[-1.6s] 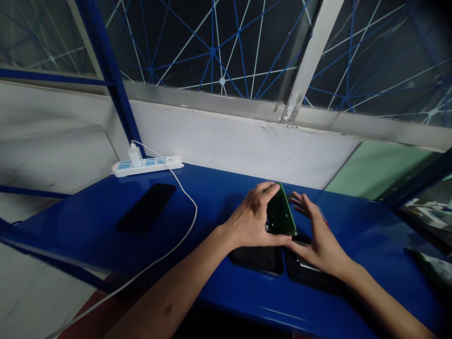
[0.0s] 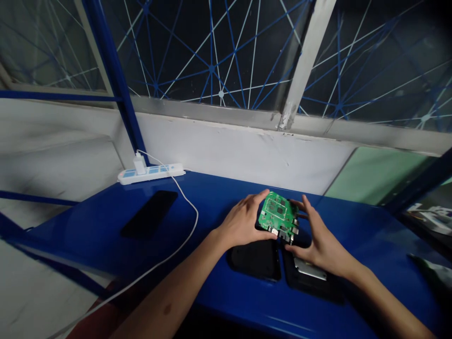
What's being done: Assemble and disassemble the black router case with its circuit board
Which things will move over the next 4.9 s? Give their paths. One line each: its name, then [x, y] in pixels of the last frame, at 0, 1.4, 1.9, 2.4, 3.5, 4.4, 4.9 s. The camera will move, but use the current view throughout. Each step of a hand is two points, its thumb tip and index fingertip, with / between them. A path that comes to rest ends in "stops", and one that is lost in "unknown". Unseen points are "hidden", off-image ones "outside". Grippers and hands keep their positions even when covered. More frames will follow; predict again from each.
green circuit board: [278, 217] [275, 220] [274, 217] [259, 238] [261, 239] [258, 249] [257, 251]
left hand: [274, 240]/[268, 189] [271, 242]/[275, 194] [256, 247]/[252, 197] [244, 279]/[242, 214] [242, 277]/[238, 211] [240, 281]/[245, 219] [242, 281]/[245, 228]
right hand: [289, 242]/[305, 196] [294, 235]/[297, 199] [295, 236]/[298, 197] [281, 258]/[276, 214] [283, 257]/[280, 215] [279, 265]/[271, 220] [277, 266]/[268, 222]

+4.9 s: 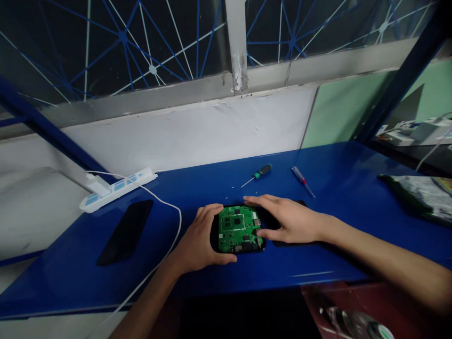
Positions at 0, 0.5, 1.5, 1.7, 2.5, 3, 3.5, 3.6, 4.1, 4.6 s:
black router case shell: [238, 234] [239, 230] [237, 235] [222, 246] [259, 242] stops
black router cover with label and metal plate: [277, 226] [277, 226] [273, 220] [232, 243] [227, 251] [224, 250] [227, 248] [227, 248] [237, 262] [245, 279]
left hand: [235, 260]/[226, 211] [235, 259]/[228, 221] [240, 262]/[226, 207] [239, 262]/[215, 202] [240, 259]/[217, 203] [239, 258]/[218, 205] [239, 257]/[221, 206] [239, 258]/[222, 207] [246, 261]/[255, 214] [259, 281]/[244, 214]
right hand: [261, 235]/[245, 198] [273, 192]/[267, 172] [295, 230]/[287, 176] [267, 244]/[256, 192] [250, 264]/[241, 214] [248, 269]/[238, 208] [248, 269]/[238, 207] [248, 268]/[239, 208] [251, 270]/[246, 213] [251, 290]/[242, 208]

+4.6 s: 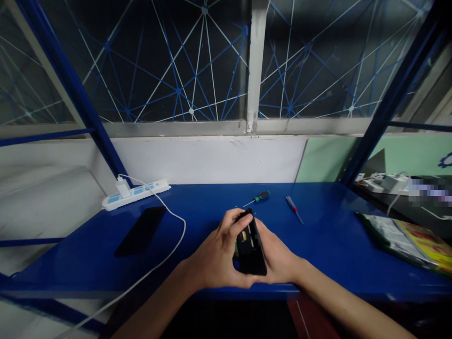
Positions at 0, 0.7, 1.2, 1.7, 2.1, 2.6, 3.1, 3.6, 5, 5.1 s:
black router case shell: [239, 256] [239, 256] [239, 256] [239, 256] [239, 256] [239, 248] [238, 242] [240, 244] stops
black router cover with label and metal plate: [251, 245] [240, 239] [234, 239] [235, 240] [235, 240] [235, 240] [237, 235] [239, 236] stops
left hand: [254, 277]/[250, 215] [245, 276]/[233, 219] [232, 267]/[218, 215] [233, 268]/[224, 216] [233, 268]/[226, 217] [236, 268]/[228, 220] [233, 255]/[228, 220] [235, 257]/[230, 222] [236, 253]/[232, 226] [236, 255]/[231, 227]
right hand: [246, 287]/[246, 217] [247, 276]/[251, 212] [246, 271]/[250, 211] [246, 270]/[248, 212] [246, 270]/[247, 214] [247, 270]/[249, 210] [246, 260]/[248, 208] [250, 258]/[248, 209] [250, 262]/[245, 216] [250, 263]/[244, 217]

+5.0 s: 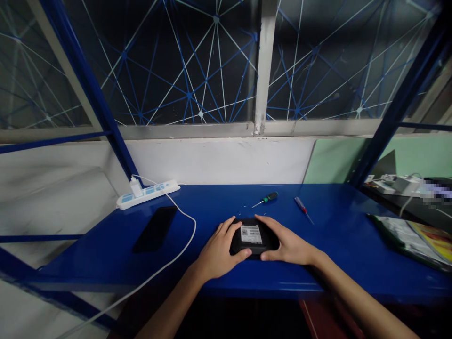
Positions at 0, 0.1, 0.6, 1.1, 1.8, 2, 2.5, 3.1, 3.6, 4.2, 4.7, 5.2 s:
red and clear handled screwdriver: [303, 208] [303, 208] [303, 208] [303, 208] [303, 208] [303, 208] [303, 208] [297, 200] [297, 202] [282, 197] [280, 199] [279, 200]

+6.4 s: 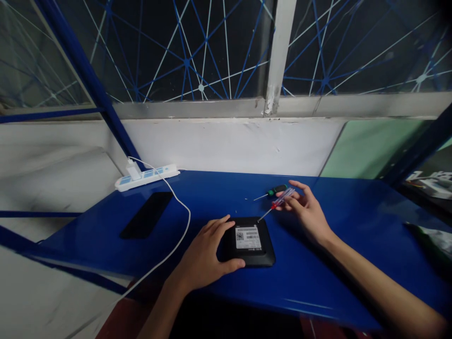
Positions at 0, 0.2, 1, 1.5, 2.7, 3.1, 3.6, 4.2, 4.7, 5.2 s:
red and clear handled screwdriver: [278, 202] [277, 203] [278, 204] [277, 205] [281, 201] [279, 203] [278, 204] [276, 205] [275, 196] [263, 199]
left hand: [239, 261]/[235, 225] [239, 261]/[235, 224] [239, 261]/[235, 226] [240, 260]/[235, 226] [256, 222]/[256, 224] [257, 222]/[257, 224] [255, 221]/[258, 222] [246, 214]/[256, 219] [240, 256]/[239, 230] [252, 275]/[242, 226]
right hand: [285, 194]/[289, 184] [285, 194]/[289, 184] [286, 194]/[289, 183] [287, 197]/[289, 184] [290, 194]/[291, 183] [290, 194]/[291, 183] [288, 195]/[290, 184] [284, 197]/[285, 187] [288, 193]/[293, 185] [272, 201]/[278, 196]

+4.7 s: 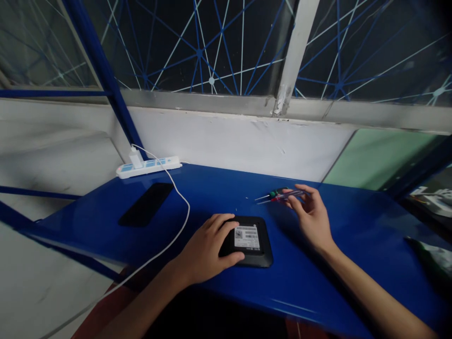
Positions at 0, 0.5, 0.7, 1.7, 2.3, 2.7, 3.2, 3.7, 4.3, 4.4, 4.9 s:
red and clear handled screwdriver: [278, 198] [267, 199] [266, 199] [275, 208] [276, 219] [274, 219] [273, 220] [273, 214] [259, 208] stops
left hand: [237, 254]/[239, 228] [248, 274]/[241, 225] [248, 272]/[241, 224] [246, 266]/[239, 223] [245, 266]/[238, 222] unknown
right hand: [291, 196]/[297, 188] [274, 202]/[281, 198] [273, 203]/[280, 199] [288, 196]/[284, 190] [279, 200]/[276, 198] [278, 201]/[274, 199] [277, 202]/[273, 200] [282, 199]/[279, 194] [273, 207]/[276, 202] stops

